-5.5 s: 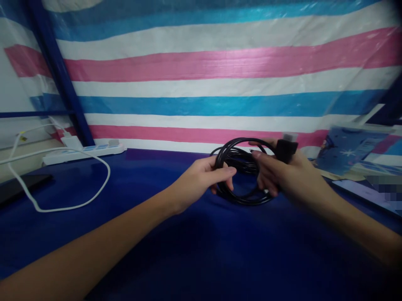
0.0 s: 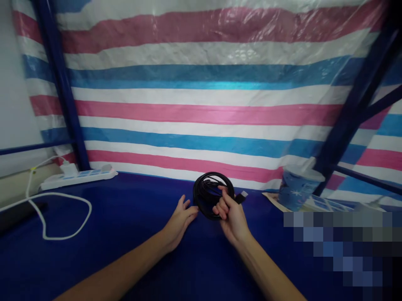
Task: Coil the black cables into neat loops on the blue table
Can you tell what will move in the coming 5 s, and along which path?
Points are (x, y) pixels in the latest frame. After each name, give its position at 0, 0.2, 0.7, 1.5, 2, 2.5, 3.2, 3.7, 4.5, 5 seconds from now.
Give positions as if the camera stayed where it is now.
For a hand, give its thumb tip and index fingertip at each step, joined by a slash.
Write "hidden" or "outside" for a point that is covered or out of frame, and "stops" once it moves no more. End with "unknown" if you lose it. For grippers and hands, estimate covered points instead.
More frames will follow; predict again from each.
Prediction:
black HDMI cable: (213, 195) (201, 195) (180, 234) (180, 199) (173, 201) (167, 191) (149, 189) (151, 186) (141, 193) (141, 193)
left hand: (198, 203)/(186, 192) (192, 198)/(204, 204) (209, 274)/(186, 270) (183, 194)/(182, 201) (178, 189)/(168, 202) (171, 178)/(162, 194) (158, 200)/(157, 188) (157, 188)/(159, 179) (166, 184)/(170, 184) (175, 190)/(183, 180)
right hand: (222, 187)/(219, 186) (213, 186)/(212, 185) (170, 203)/(167, 208) (193, 192)/(193, 189) (188, 194)/(188, 191) (183, 194)/(187, 192) (207, 190)/(204, 189) (216, 191)/(216, 191) (237, 190)/(246, 181) (170, 200)/(181, 178)

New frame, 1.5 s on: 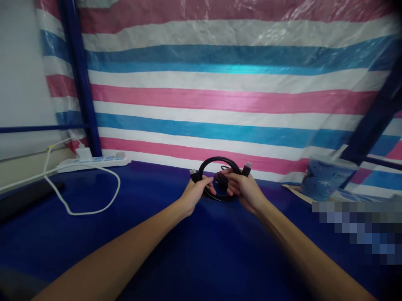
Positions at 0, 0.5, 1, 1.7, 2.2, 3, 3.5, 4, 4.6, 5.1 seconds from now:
black HDMI cable: (219, 177) (215, 177) (205, 169) (171, 174) (172, 172) (168, 175) stops
black HDMI cable: hidden hidden hidden hidden hidden hidden (228, 170) (213, 175) (224, 187) (211, 185)
left hand: (213, 177)/(211, 184) (211, 170)/(203, 182) (203, 159)/(195, 174) (180, 187)/(176, 176) (177, 175)/(176, 167) (191, 169)/(192, 170) (202, 174)/(209, 165) (205, 171)/(213, 180) (225, 181)/(216, 191) (202, 167)/(199, 180)
right hand: (224, 175)/(223, 172) (219, 177)/(219, 174) (213, 177)/(214, 177) (233, 176)/(229, 175) (239, 179)/(238, 181) (262, 179)/(270, 170) (204, 180)/(212, 159) (200, 191)/(198, 179) (216, 169)/(222, 184) (214, 178)/(216, 161)

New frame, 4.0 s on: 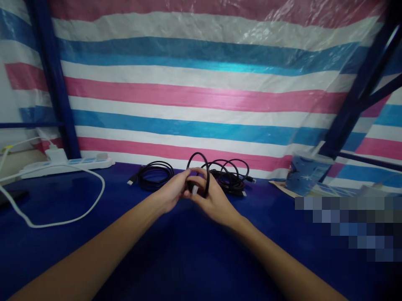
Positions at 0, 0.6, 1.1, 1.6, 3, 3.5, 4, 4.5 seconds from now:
black HDMI cable: (201, 174) (212, 186) (197, 185) (208, 206) (193, 174) (206, 182) (204, 182) (205, 198)
left hand: (193, 170)/(201, 179) (213, 180)/(204, 190) (190, 166)/(186, 180) (199, 188)/(215, 175) (197, 179)/(196, 182) (206, 187)/(210, 181) (203, 173)/(201, 178) (214, 195)/(212, 189)
right hand: (187, 191)/(185, 178) (203, 167)/(211, 182) (202, 176)/(205, 159) (203, 186)/(200, 160) (188, 182)/(186, 190) (208, 173)/(215, 162) (211, 169)/(212, 177) (211, 181)/(210, 157)

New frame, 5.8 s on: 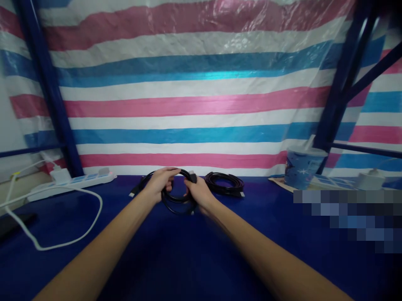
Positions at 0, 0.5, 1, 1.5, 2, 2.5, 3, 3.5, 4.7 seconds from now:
black HDMI cable: (179, 191) (154, 182) (157, 180) (160, 184) (155, 183) stops
black HDMI cable: hidden hidden hidden hidden (222, 180) (213, 165) (193, 193) (201, 206) (207, 192)
left hand: (179, 170)/(178, 172) (150, 181)/(152, 176) (159, 177)/(158, 168) (157, 178)/(160, 177) (160, 172)/(166, 165) (188, 156)/(203, 165) (186, 181)/(186, 172) (185, 196)/(187, 179) (196, 178)/(195, 173)
right hand: (185, 180)/(181, 181) (156, 178)/(163, 169) (164, 177)/(168, 173) (177, 198)/(173, 191) (226, 185)/(227, 189) (204, 195)/(199, 190) (213, 207)/(211, 204) (223, 181)/(217, 189) (209, 217)/(208, 212)

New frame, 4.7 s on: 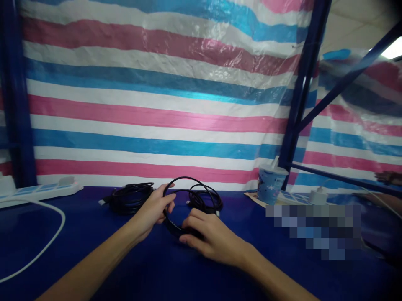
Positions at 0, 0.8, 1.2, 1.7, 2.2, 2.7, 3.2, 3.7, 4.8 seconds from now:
black HDMI cable: (187, 207) (176, 204) (199, 205) (202, 224) (192, 218) (189, 223) (193, 214) (193, 224) (199, 219)
left hand: (177, 191)/(176, 187) (162, 188)/(164, 192) (185, 198)/(182, 195) (197, 215)/(197, 209) (178, 190)/(187, 202) (178, 208)/(175, 199) (190, 203)/(196, 200) (187, 197)/(199, 207) (191, 203)/(194, 214)
right hand: (187, 235)/(187, 230) (176, 281)/(167, 222) (214, 185)/(212, 201) (210, 197)/(210, 182) (206, 191)/(204, 199) (209, 198)/(205, 190) (214, 189)/(215, 183) (215, 201)/(215, 177) (205, 199)/(202, 201)

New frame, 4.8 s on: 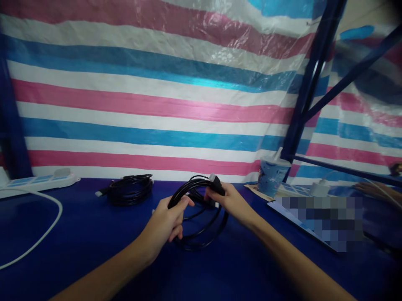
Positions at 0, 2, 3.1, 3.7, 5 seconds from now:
black HDMI cable: (199, 214) (133, 187) (126, 187) stops
black HDMI cable: (202, 192) (202, 192) (203, 189) (199, 193) (186, 215)
left hand: (189, 195)/(193, 206) (126, 181)/(125, 173) (155, 185)/(160, 184) (176, 203)/(185, 194) (172, 180)/(171, 200)
right hand: (205, 191)/(202, 194) (142, 187)/(148, 191) (208, 203)/(207, 199) (178, 210)/(180, 207) (216, 199)/(214, 176)

